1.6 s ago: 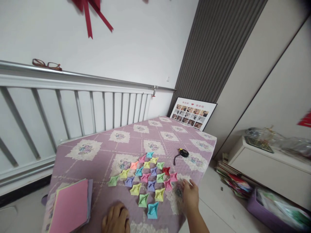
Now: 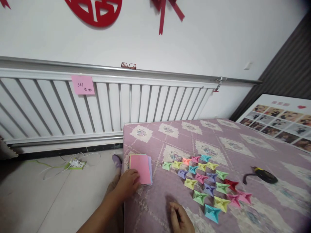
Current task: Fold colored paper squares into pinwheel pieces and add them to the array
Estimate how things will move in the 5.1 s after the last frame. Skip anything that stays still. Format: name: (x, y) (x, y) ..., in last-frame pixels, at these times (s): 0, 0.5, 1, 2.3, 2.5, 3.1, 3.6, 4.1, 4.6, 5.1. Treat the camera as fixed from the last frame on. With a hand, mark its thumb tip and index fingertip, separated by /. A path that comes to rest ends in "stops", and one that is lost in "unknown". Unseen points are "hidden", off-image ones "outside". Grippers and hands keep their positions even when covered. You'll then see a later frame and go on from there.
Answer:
pink paper sheet: (140, 168) (140, 167) (140, 166) outside outside (162, 231) stops
left hand: (139, 183)/(140, 179) (138, 179)/(140, 180) (136, 176)/(137, 180) outside outside outside outside (143, 231)/(146, 223) outside outside
right hand: (171, 208)/(168, 205) (170, 208)/(168, 205) (171, 208)/(168, 204) outside outside outside outside outside outside/(170, 230) outside

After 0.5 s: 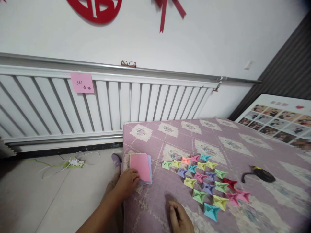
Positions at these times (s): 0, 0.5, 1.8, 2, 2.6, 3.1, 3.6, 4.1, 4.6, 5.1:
pink paper sheet: (140, 166) (140, 165) outside outside (162, 229) (162, 228) (161, 229) (163, 229) (161, 229) (160, 228)
left hand: (138, 178)/(140, 179) (136, 175)/(137, 179) outside outside (145, 232)/outside (146, 231)/outside (143, 230)/(146, 221) outside outside outside/(148, 232)
right hand: (170, 206)/(168, 204) (171, 207)/(167, 203) outside outside outside outside outside outside/(170, 228) outside outside

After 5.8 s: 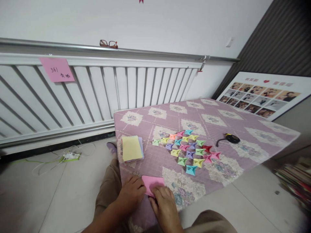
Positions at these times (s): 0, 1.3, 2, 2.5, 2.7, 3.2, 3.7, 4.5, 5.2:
left hand: (144, 191)/(144, 192) (145, 188)/(144, 192) (144, 188)/(143, 191) (145, 191)/(146, 192) (148, 195)/(148, 194) (147, 192)/(145, 193) (142, 174)/(146, 169) (148, 190)/(149, 193) (145, 189)/(148, 190)
right hand: (154, 195)/(150, 191) (159, 193)/(159, 199) (154, 203)/(146, 196) (163, 209)/(155, 201) (162, 202)/(156, 199) (157, 197)/(155, 195) (157, 184)/(159, 194) (163, 187)/(162, 190) (160, 197)/(158, 197)

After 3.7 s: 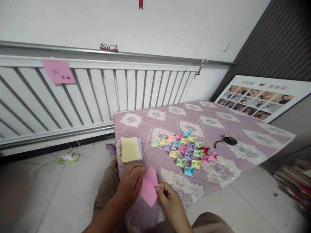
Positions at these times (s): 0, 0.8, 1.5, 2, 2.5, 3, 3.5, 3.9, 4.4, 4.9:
left hand: (140, 175)/(145, 170) (147, 191)/(147, 194) (144, 190)/(146, 191) (144, 187)/(144, 188) (145, 185)/(143, 187) (145, 185)/(143, 186) (144, 187)/(142, 185) (141, 184)/(140, 183) (151, 200)/(154, 191) (153, 203)/(156, 194)
right hand: (156, 185)/(157, 195) (161, 189)/(160, 191) (158, 198)/(156, 198) (157, 192)/(157, 199) (156, 192)/(157, 198) (153, 197)/(148, 193) (150, 200)/(148, 193) (155, 201)/(151, 195) (160, 195)/(154, 194) (159, 183)/(159, 179)

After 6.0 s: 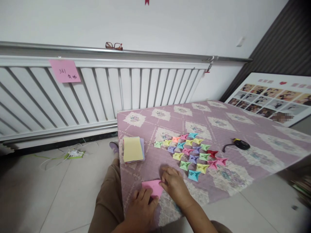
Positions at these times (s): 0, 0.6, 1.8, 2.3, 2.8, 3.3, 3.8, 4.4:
right hand: (163, 183)/(163, 184) (159, 185)/(160, 186) (166, 186)/(165, 184) (167, 187)/(167, 186) (165, 186)/(165, 186) (166, 185)/(164, 181) (168, 186)/(167, 187) (159, 186)/(157, 184)

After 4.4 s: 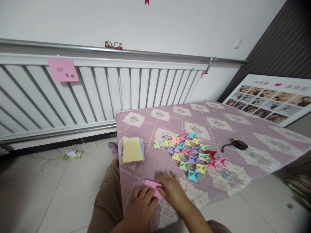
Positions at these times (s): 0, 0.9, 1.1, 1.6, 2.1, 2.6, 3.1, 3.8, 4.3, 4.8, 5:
pink paper sheet: (154, 188) (155, 193) (156, 192) (159, 192) (156, 190) (156, 191) (157, 191) (154, 190) (154, 191) (150, 196) (149, 195)
left hand: (156, 208)/(158, 199) (150, 186)/(150, 188) (149, 189)/(149, 189) (150, 195)/(154, 189) (141, 194)/(148, 188) (147, 186)/(148, 181) (148, 190)/(150, 185) (148, 184)/(152, 183) (148, 194)/(147, 197) (144, 199)/(144, 204) (142, 201)/(144, 205)
right hand: (159, 187)/(157, 185) (158, 188)/(158, 190) (163, 188)/(162, 191) (168, 195)/(164, 191) (167, 202)/(161, 192) (166, 189)/(163, 182) (166, 188)/(163, 182) (161, 187)/(160, 188) (162, 195)/(155, 187) (157, 202)/(152, 201) (157, 203)/(153, 202)

